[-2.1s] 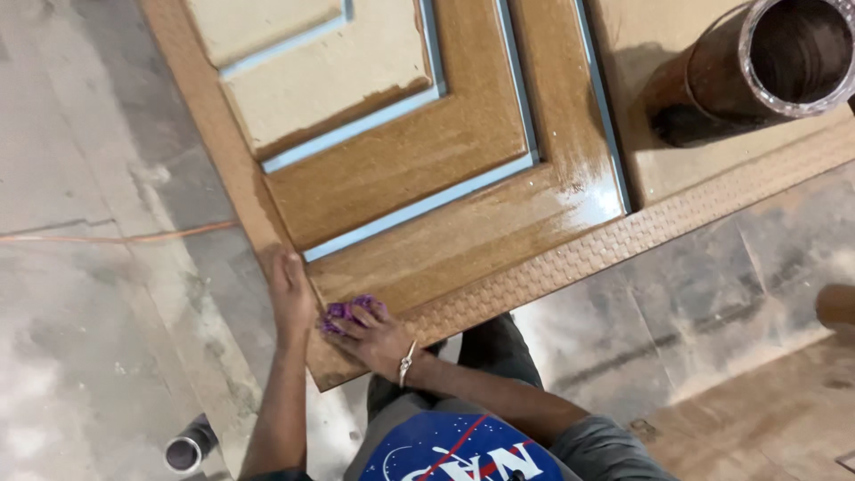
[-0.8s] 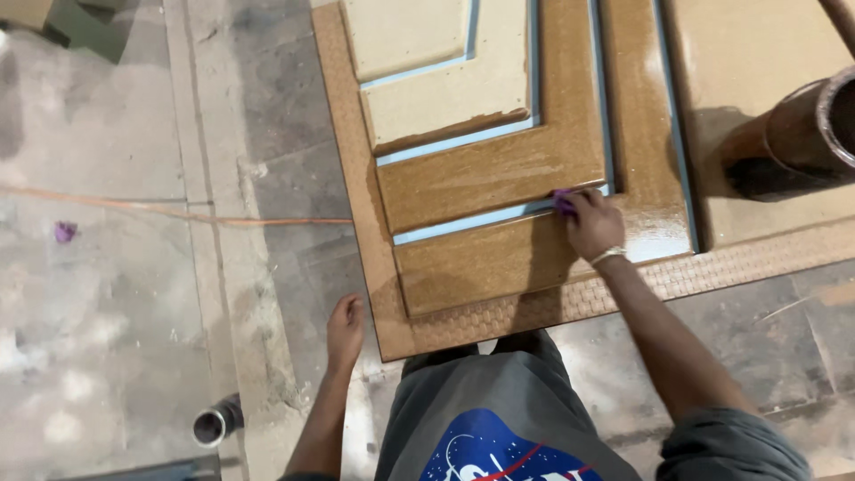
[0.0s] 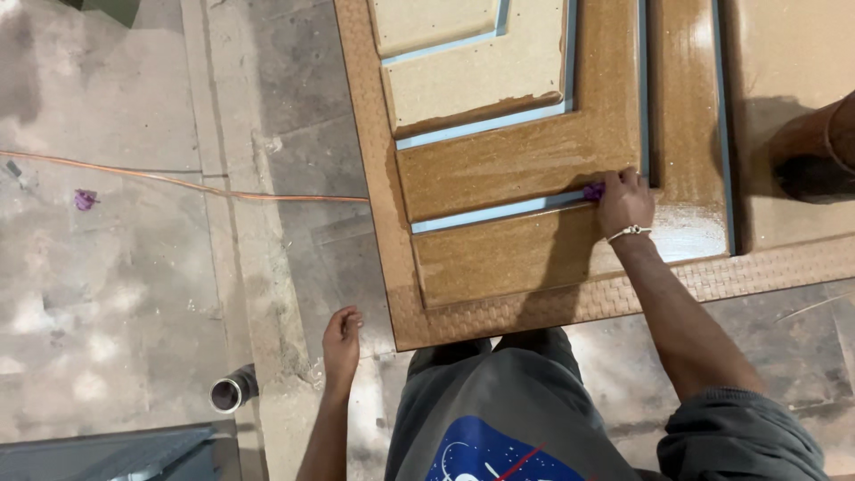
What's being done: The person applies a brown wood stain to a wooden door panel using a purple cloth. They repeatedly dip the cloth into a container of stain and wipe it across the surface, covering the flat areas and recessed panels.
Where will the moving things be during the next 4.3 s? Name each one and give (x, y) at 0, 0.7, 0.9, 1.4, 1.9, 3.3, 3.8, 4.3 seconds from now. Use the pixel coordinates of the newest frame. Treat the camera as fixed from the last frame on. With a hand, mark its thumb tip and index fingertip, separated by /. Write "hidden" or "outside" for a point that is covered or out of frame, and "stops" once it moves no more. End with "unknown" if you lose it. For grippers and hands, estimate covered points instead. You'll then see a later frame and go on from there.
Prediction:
purple striped cloth: (593, 192) (576, 197) (630, 188) (420, 265) (373, 142) (565, 282) (832, 213) hidden
left hand: (354, 315)/(356, 307) (410, 275)/(409, 270) (392, 282)/(388, 276) (383, 282)/(379, 273) (365, 348)/(369, 339) (466, 252)/(464, 246) (608, 214)/(608, 208) (762, 184)/(761, 179)
right hand: (591, 189)/(580, 183) (577, 200)/(571, 185) (644, 183)/(636, 170) (442, 290)/(420, 274) (383, 167)/(369, 146) (582, 287)/(579, 257) outside/(848, 185) outside

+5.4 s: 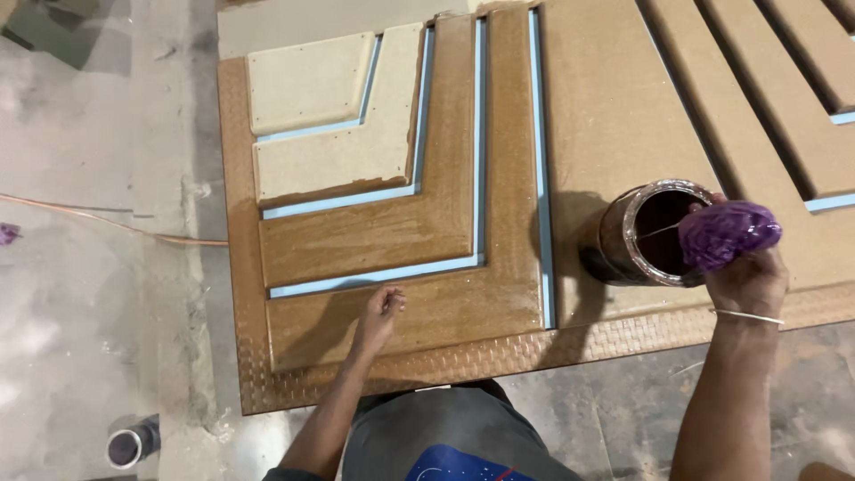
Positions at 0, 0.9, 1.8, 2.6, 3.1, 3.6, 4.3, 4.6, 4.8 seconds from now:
purple striped cloth: (728, 232) (691, 198) (339, 126) (262, 139) (276, 129) (291, 139) (367, 122) (369, 117) (378, 96)
left hand: (398, 298)/(402, 293) (367, 296)/(371, 291) (243, 152)/(233, 138) (241, 153)/(229, 137) (244, 153)/(230, 135) (238, 151)/(229, 135) (242, 151)/(232, 134) (241, 150)/(233, 135) (268, 148)/(253, 130)
right hand: (758, 231)/(731, 200) (716, 204)/(691, 178) (339, 126)/(333, 122) (276, 134)/(267, 126) (281, 130)/(279, 119) (294, 134)/(290, 135) (375, 123)/(376, 121) (377, 117)/(370, 117) (390, 102)/(384, 103)

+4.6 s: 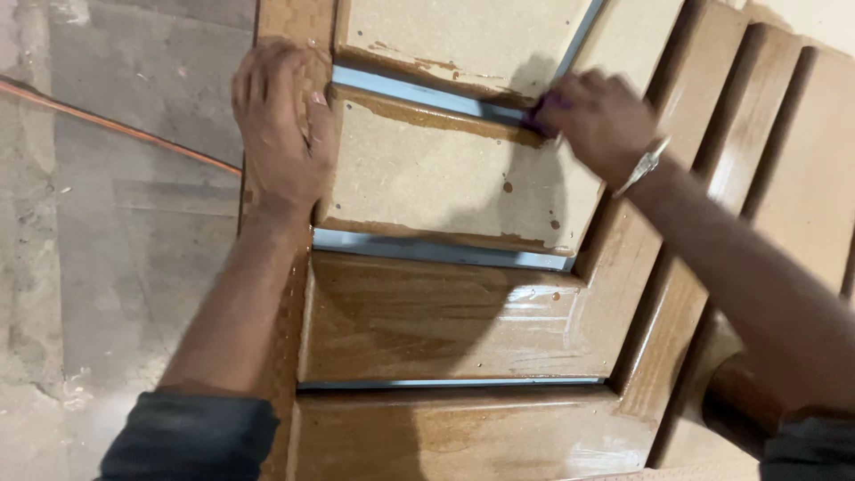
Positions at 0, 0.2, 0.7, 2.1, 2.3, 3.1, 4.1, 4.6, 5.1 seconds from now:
purple striped cloth: (541, 115) (562, 79) hidden (586, 29) hidden hidden (561, 77) (374, 80) outside
left hand: (310, 91)/(303, 50) (359, 101)/(348, 57) (484, 123)/(466, 71) (477, 127)/(461, 79) (480, 120)/(458, 73) (472, 126)/(469, 78) (460, 109)/(460, 67) (258, 108)/(227, 54) (278, 102)/(242, 48)
right hand: (561, 126)/(541, 115) (580, 104)/(563, 94) (609, 12)/(601, 6) (606, 47)/(583, 31) unknown

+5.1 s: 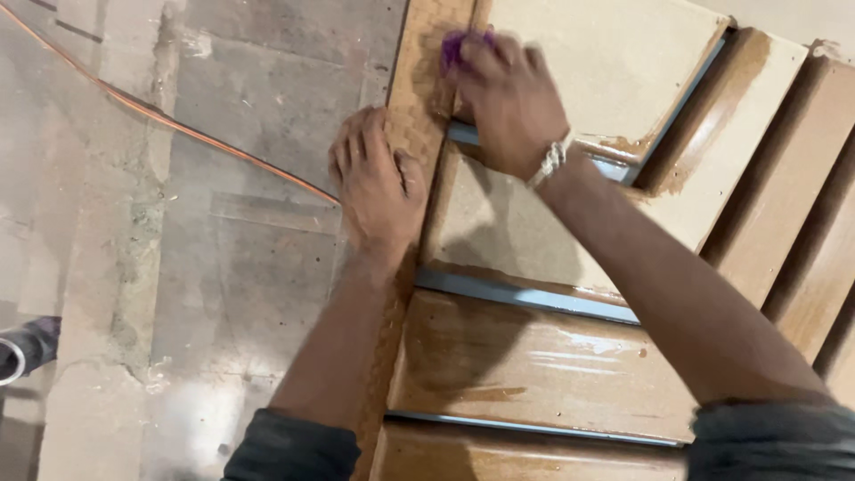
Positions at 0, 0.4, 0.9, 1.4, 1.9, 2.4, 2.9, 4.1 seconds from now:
purple striped cloth: (461, 51) (451, 72) (438, 98) (450, 225) (596, 258) (617, 307) (453, 273) (699, 320)
left hand: (402, 153)/(380, 108) (408, 159)/(384, 111) (383, 150)/(380, 113) (368, 145)/(378, 118) (387, 147)/(391, 121) (379, 142)/(394, 123) (387, 143)/(396, 126) (448, 193)/(462, 168)

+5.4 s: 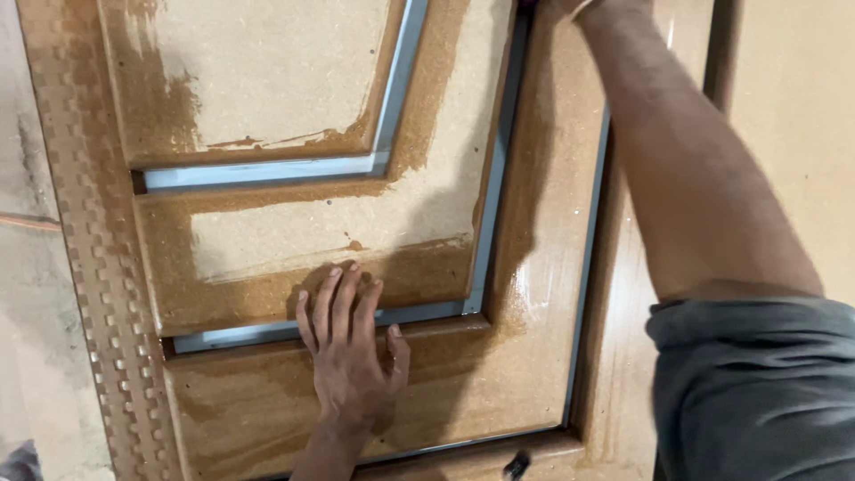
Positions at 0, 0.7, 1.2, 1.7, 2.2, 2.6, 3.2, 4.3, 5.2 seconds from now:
purple striped cloth: hidden hidden outside (400, 92) (514, 287) outside outside hidden hidden
left hand: (393, 328)/(376, 283) (397, 331)/(376, 286) (407, 335)/(387, 292) (405, 347)/(393, 304) (385, 348)/(383, 314) outside outside outside unknown

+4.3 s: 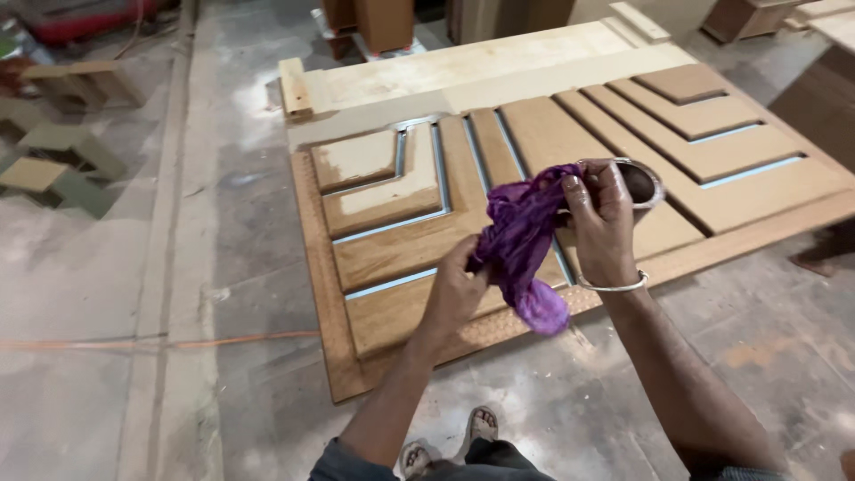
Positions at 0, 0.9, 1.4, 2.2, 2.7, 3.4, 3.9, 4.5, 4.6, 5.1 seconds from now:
purple striped cloth: (525, 243) (587, 330) (631, 309) (612, 313) (539, 329) (424, 323) (419, 306) (438, 360) (421, 367) (482, 394)
left hand: (498, 262)/(498, 239) (602, 235)/(615, 215) (606, 279)/(576, 265) (597, 270)/(589, 263) (625, 279)/(612, 268) (179, 287)/(186, 300) (53, 286)/(59, 286) (110, 409)/(123, 418) (153, 432)/(165, 432) (391, 408)/(414, 403)
right hand: (566, 180)/(568, 177) (587, 273)/(595, 238) (628, 253)/(618, 233) (649, 277)/(632, 262) (530, 312)/(526, 311) (597, 282)/(580, 287) (655, 218)/(626, 218) (658, 216)/(619, 211) (594, 250)/(566, 257) (511, 360)/(490, 343)

